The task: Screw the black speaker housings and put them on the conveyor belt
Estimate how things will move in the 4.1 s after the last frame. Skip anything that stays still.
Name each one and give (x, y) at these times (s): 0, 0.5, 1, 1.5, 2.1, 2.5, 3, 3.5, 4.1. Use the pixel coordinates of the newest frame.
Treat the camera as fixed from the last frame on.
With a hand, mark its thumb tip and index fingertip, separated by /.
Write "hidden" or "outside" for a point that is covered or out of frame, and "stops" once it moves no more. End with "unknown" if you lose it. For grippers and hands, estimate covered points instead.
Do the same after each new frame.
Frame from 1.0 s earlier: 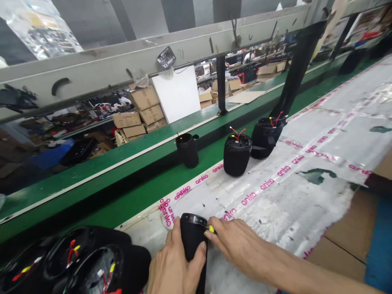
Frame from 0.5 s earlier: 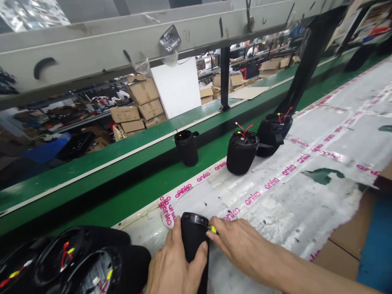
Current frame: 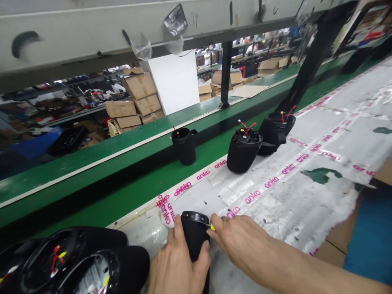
black speaker housing: (196, 239) (202, 247) (215, 250) (207, 249) (202, 247) (204, 247) (201, 246) (198, 245) (198, 247)
yellow and black screwdriver: (212, 227) (239, 220) (233, 227) (234, 235) (221, 237) (223, 238) (216, 236) (214, 233) (211, 231)
left hand: (197, 239)/(179, 216) (205, 248)/(184, 221) (212, 266)/(194, 227) (206, 261)/(187, 223) (202, 256)/(184, 220) (204, 256)/(184, 220) unknown
right hand: (213, 230)/(217, 232) (232, 227)/(223, 220) (235, 237)/(228, 231) (238, 247)/(228, 237) (223, 248)/(223, 245) (223, 247)/(224, 244) (224, 243)/(223, 248) (215, 237)/(218, 232) (215, 236)/(218, 235)

